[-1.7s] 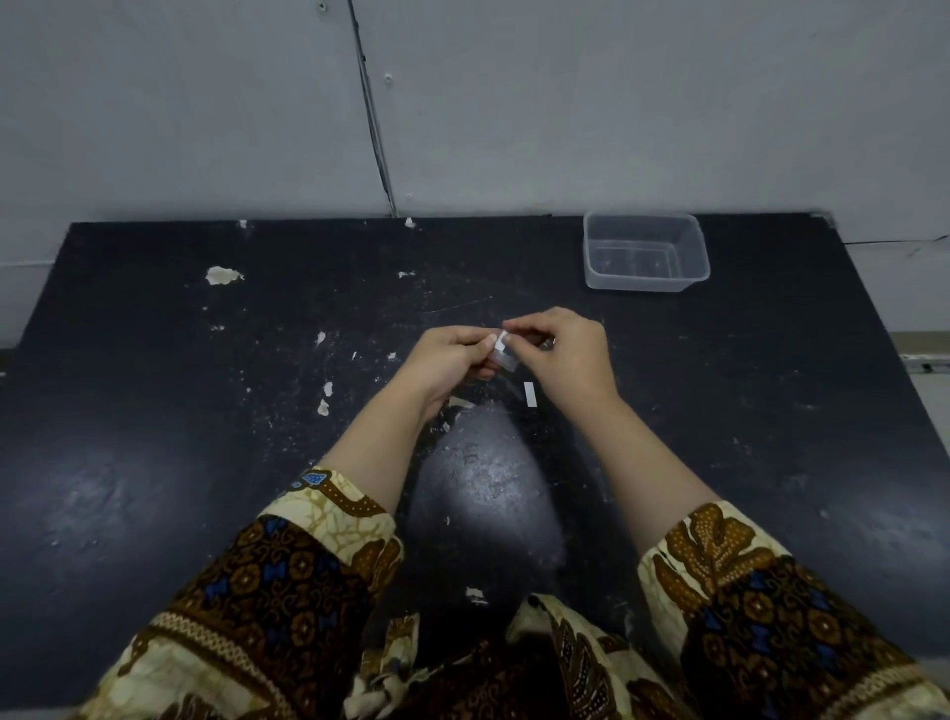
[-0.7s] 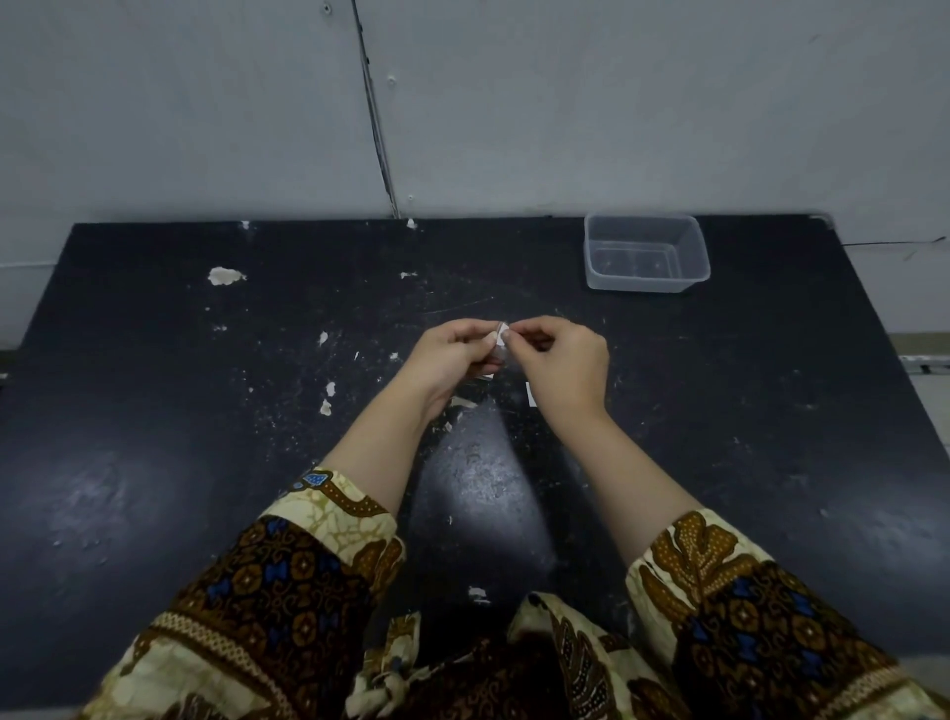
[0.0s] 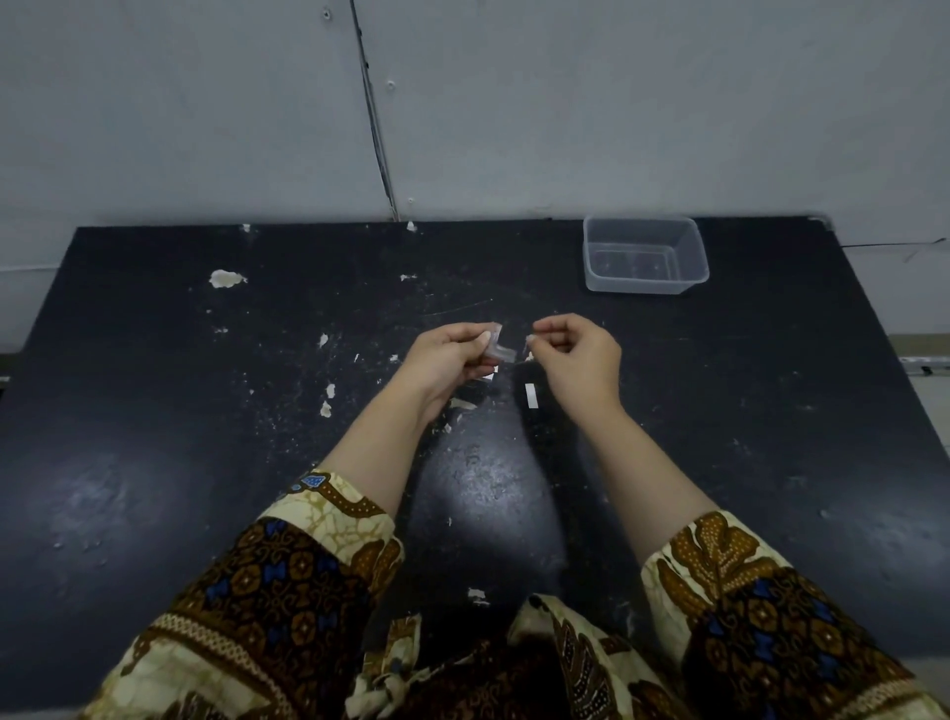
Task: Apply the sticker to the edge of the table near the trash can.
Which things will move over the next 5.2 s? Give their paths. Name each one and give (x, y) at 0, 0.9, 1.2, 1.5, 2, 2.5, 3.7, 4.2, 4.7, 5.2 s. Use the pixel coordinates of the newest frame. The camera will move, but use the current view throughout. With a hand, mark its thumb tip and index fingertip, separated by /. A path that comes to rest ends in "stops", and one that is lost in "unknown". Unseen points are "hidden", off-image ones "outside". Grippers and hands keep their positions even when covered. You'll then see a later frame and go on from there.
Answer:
clear corner guard sticker: (499, 346) (543, 353) (518, 363) (455, 376) (207, 392) outside outside outside outside outside
short white paper strip: (528, 350) (538, 374) stops
left hand: (489, 339)/(501, 329) (515, 341)/(525, 350) (518, 362)/(505, 361) (461, 374)/(452, 355) (257, 392)/(258, 392) outside outside outside outside outside
right hand: (533, 336)/(533, 330) (542, 326)/(539, 330) (518, 330)/(522, 357) (457, 341)/(467, 365) (254, 371)/(275, 405) outside outside outside outside outside

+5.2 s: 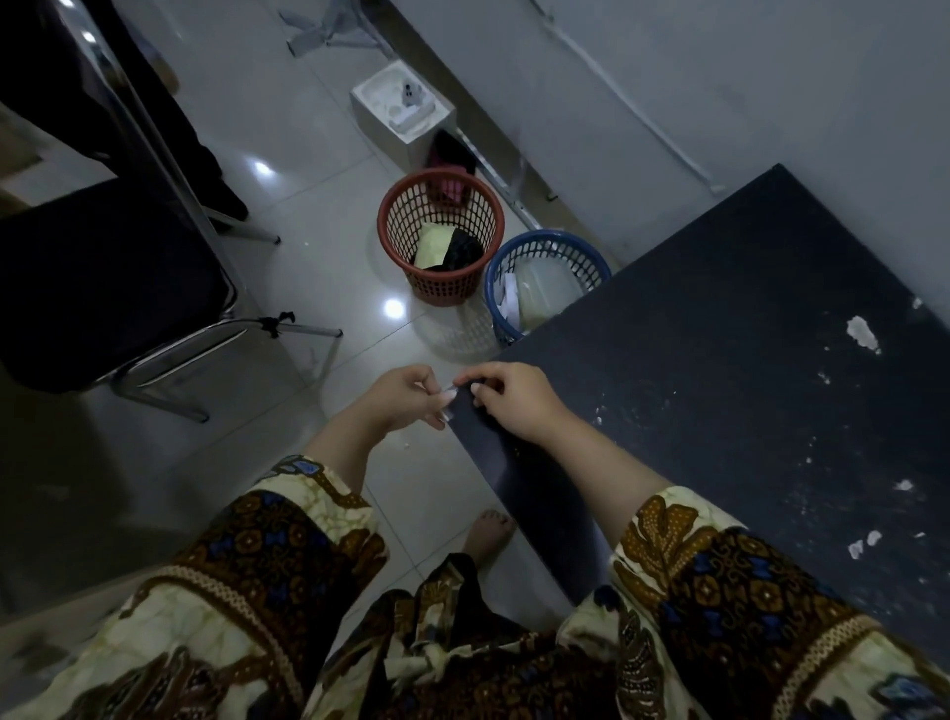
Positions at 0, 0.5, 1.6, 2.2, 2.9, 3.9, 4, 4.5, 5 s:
left hand: (455, 393)/(433, 399) (463, 384)/(435, 399) (457, 364)/(445, 397) (839, 453)/(790, 438) outside outside outside outside outside
right hand: (477, 387)/(457, 383) (484, 382)/(469, 371) (512, 396)/(496, 385) (837, 525)/(822, 506) outside outside outside outside outside

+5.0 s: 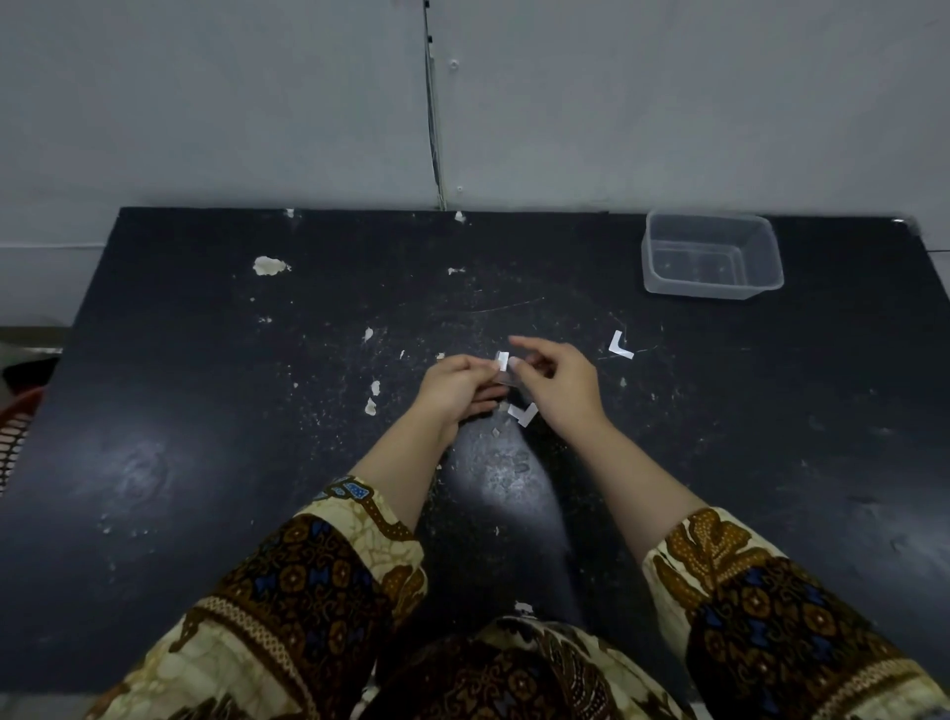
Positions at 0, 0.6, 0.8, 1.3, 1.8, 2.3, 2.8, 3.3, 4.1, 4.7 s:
clear corner guard sticker: (503, 365) (498, 368) (497, 368) (482, 360) (474, 354) (333, 340) (128, 275) (74, 212) (108, 204) (115, 205)
bent white backing paper: (503, 361) (517, 366) (521, 374) (521, 374) (521, 374) (521, 374) (521, 374) hidden hidden hidden
left hand: (496, 366)/(499, 368) (490, 366)/(494, 366) (487, 365)/(490, 366) (476, 347)/(481, 353) (488, 366)/(473, 356) (351, 348)/(338, 352) (165, 291)/(149, 295) (97, 224)/(86, 229) (123, 212)/(124, 222) (118, 217)/(122, 227)
right hand: (513, 360)/(510, 340) (520, 349)/(520, 347) (537, 357)/(525, 346) (498, 362)/(495, 345) (494, 335)/(492, 338) (365, 347)/(367, 327) (169, 281)/(177, 263) (145, 233)/(165, 208) (134, 239)/(161, 207) (136, 236)/(163, 209)

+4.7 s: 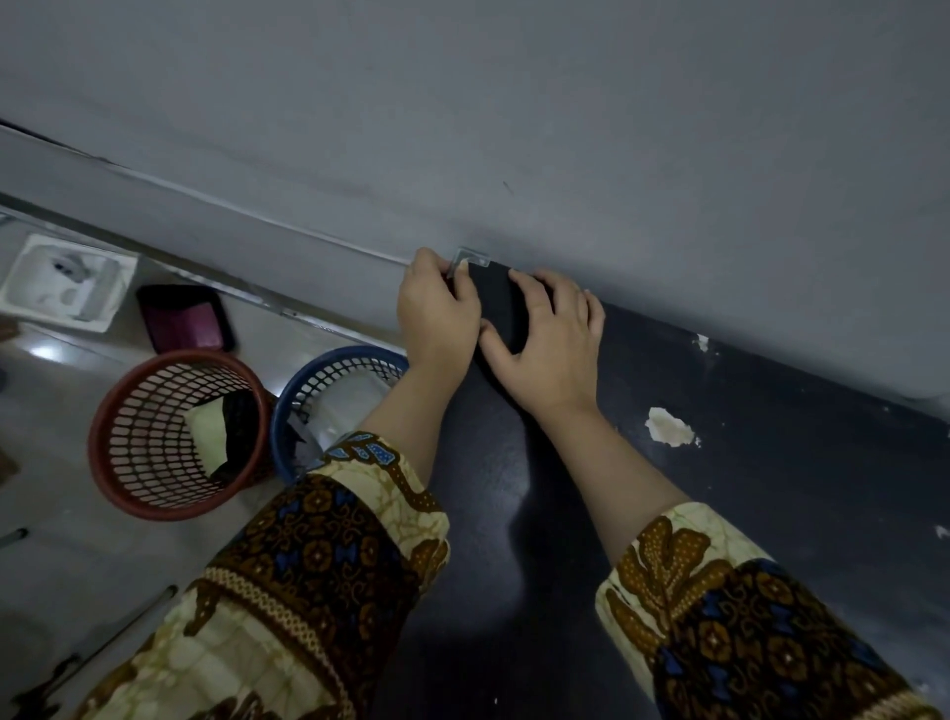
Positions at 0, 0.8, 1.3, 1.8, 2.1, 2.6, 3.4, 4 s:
left hand: (453, 266)/(448, 277) (454, 264)/(451, 281) (448, 260)/(458, 273) (468, 252)/(471, 266) (471, 253)/(481, 258) (470, 248)/(453, 294) (476, 291)/(465, 301) (759, 573)/(722, 548)
right hand: (488, 318)/(518, 273) (504, 292)/(485, 250) (506, 291)/(493, 249) (509, 293)/(495, 256) (513, 292)/(492, 251) (511, 293)/(495, 254) (525, 314)/(527, 280) (777, 586)/(771, 528)

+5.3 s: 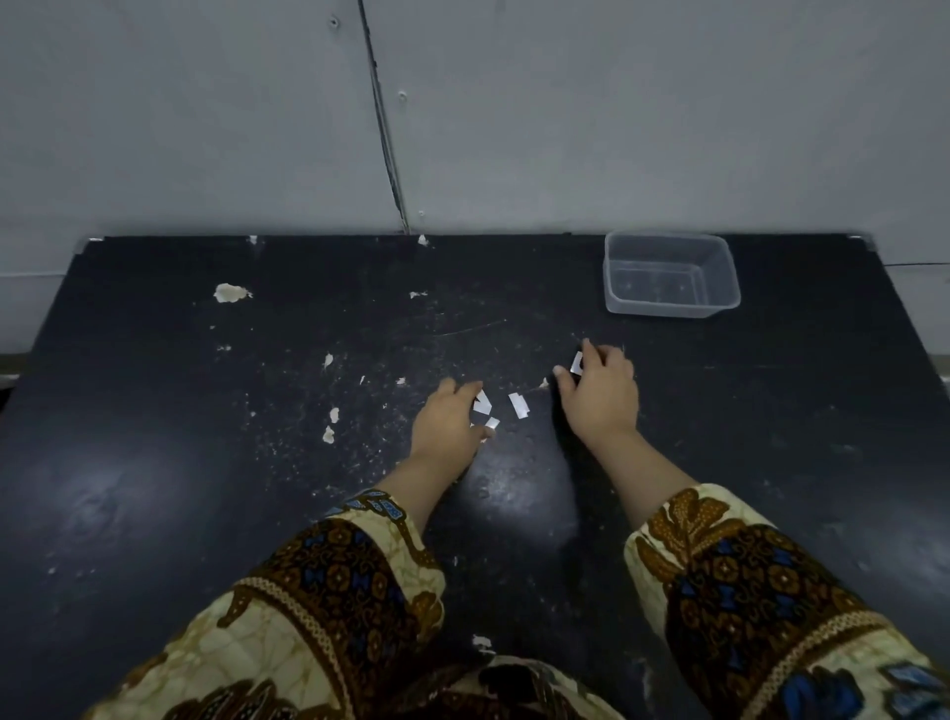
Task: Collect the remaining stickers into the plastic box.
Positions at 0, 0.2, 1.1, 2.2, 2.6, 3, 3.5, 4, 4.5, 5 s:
long white paper strip: (518, 407) (519, 406) (524, 407) (525, 403) (522, 400) (502, 404) (488, 415) stops
short white paper strip: (522, 402) (516, 398) (535, 363) (620, 290) stops
white L-shaped backing paper: (576, 364) (546, 379) (536, 362) (623, 289) stops
bent white backing paper: (482, 402) (481, 404) (487, 375) (471, 375) (469, 389) (463, 398) (461, 401) (462, 400) stops
left hand: (490, 426)/(476, 377) (488, 412)/(477, 385) (492, 370)/(486, 378) (475, 361)/(470, 391) (473, 371)/(467, 402) (465, 382)/(465, 409) (463, 382)/(460, 411) (464, 381)/(458, 412) (463, 380)/(462, 408) (468, 378)/(468, 406)
right hand: (561, 366)/(588, 342) (517, 394)/(543, 357) (533, 379)/(530, 357) (520, 415)/(520, 385) (522, 405)/(522, 391) (501, 405)/(502, 400) (475, 439)/(481, 402) (479, 426)/(485, 413) (486, 419)/(480, 418) (495, 425)/(491, 405)

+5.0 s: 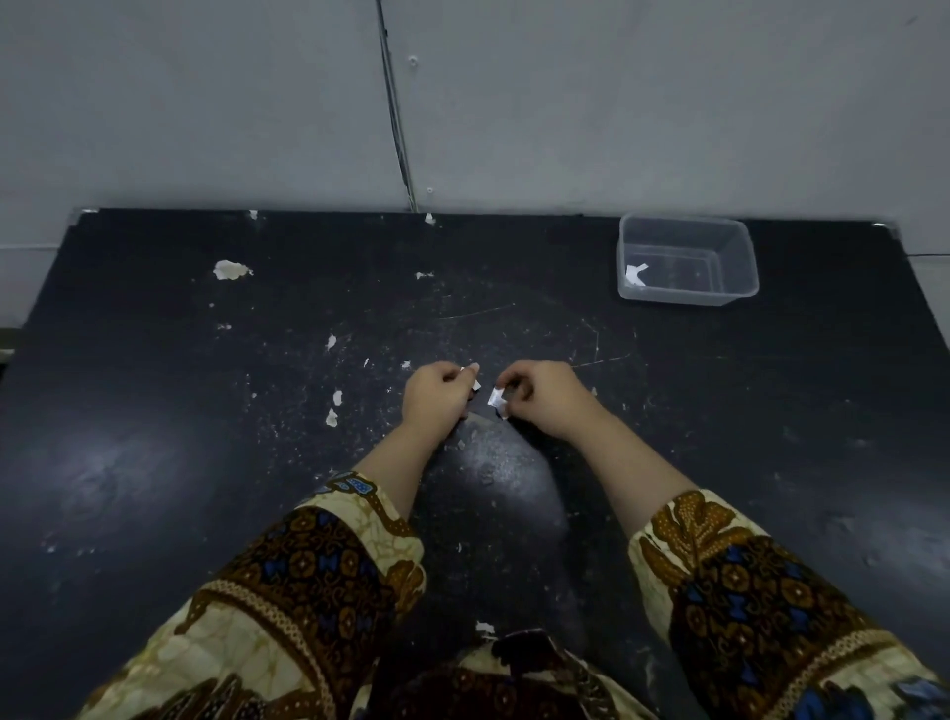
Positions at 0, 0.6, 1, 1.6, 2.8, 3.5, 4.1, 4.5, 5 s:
clear plastic box: (686, 260) (686, 260) (686, 260) (686, 260) (576, 274) (571, 279) stops
long white paper strip: (497, 398) hidden hidden (645, 255) hidden hidden hidden hidden hidden
bent white backing paper: (475, 383) (476, 378) (475, 376) (540, 308) (524, 294) stops
left hand: (475, 363)/(474, 392) (471, 360)/(477, 382) (470, 358)/(475, 378) (535, 290)/(537, 316) (504, 289)/(507, 268) (473, 338)/(470, 328) (483, 335)/(479, 324) stops
right hand: (502, 412)/(497, 392) (499, 394)/(501, 384) (502, 384)/(506, 384) (654, 249)/(653, 246) (517, 307)/(516, 310) (490, 402)/(493, 388) (492, 396)/(493, 378) (491, 394)/(493, 388) (490, 381)/(495, 377)

